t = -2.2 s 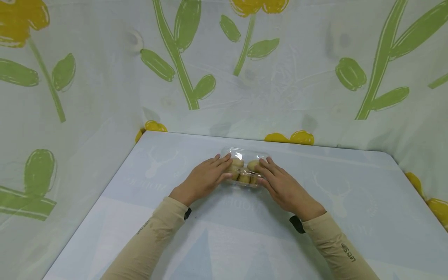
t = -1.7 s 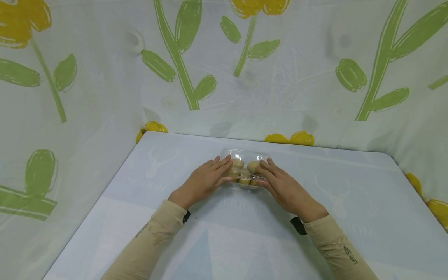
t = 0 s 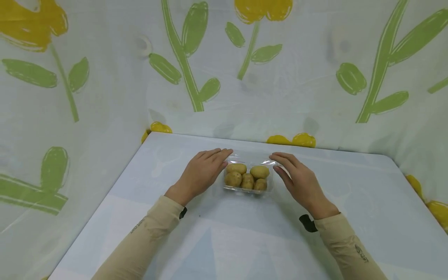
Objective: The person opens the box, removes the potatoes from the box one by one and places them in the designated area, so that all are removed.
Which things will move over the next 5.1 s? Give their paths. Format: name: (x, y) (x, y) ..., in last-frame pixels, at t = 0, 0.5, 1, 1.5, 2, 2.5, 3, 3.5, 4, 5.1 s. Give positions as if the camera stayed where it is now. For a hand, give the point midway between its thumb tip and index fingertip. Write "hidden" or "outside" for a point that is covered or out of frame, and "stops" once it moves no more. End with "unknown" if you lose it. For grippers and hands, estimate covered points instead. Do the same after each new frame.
left hand: (228, 159) (227, 147) (229, 135) (227, 130) (227, 142) (226, 150) (226, 153) (227, 155) (221, 154) (226, 175)
right hand: (272, 165) (278, 155) (278, 142) (279, 139) (272, 152) (270, 157) (270, 161) (269, 162) (273, 161) (253, 166)

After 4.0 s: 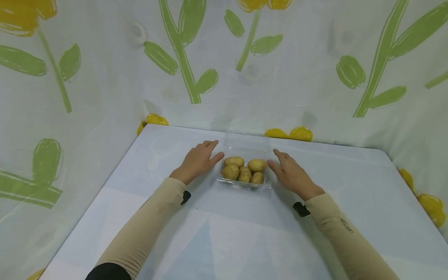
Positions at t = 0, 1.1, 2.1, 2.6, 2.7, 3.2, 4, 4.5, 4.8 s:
yellow-brown potato: (230, 173) (230, 173) (230, 172) (230, 171) (230, 171) (233, 169) (249, 157) (264, 151) (275, 151)
left hand: (219, 148) (225, 170) stops
right hand: (271, 156) (251, 160) (229, 173) (229, 173) (229, 173) (232, 171) (250, 158) (264, 153) (272, 152)

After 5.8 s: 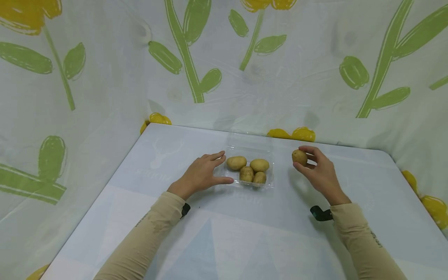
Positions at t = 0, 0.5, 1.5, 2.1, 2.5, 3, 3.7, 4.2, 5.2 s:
yellow-brown potato: (300, 158) (303, 164) (300, 167) stops
right hand: (296, 157) (298, 164) (295, 167) (295, 166) (294, 162) (278, 159) (265, 158) (254, 161) (251, 164)

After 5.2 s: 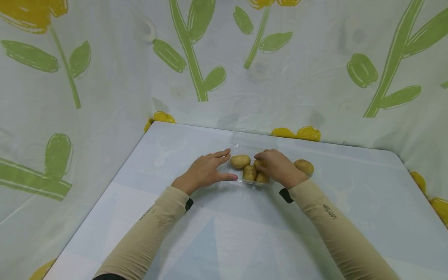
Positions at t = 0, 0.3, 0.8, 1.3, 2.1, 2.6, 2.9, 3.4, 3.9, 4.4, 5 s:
yellow-brown potato: (261, 165) (261, 165) (261, 164) (260, 164) (261, 165) (262, 163) (264, 161) (270, 159) (282, 158) (304, 160) (323, 163)
right hand: (255, 163) (254, 164) (255, 163) (252, 163) (253, 165) (255, 164) (256, 161) (265, 156) (277, 159) (299, 159) (320, 162)

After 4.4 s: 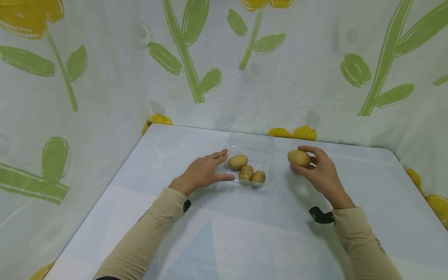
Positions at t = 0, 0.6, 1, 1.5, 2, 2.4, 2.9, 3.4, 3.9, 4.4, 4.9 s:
yellow-brown potato: (299, 159) (318, 161) (325, 163) (324, 168) stops
right hand: (294, 158) (315, 160) (323, 161) (321, 166) (319, 167) (317, 167) (317, 168) (319, 164) (315, 158) (291, 152) (264, 154)

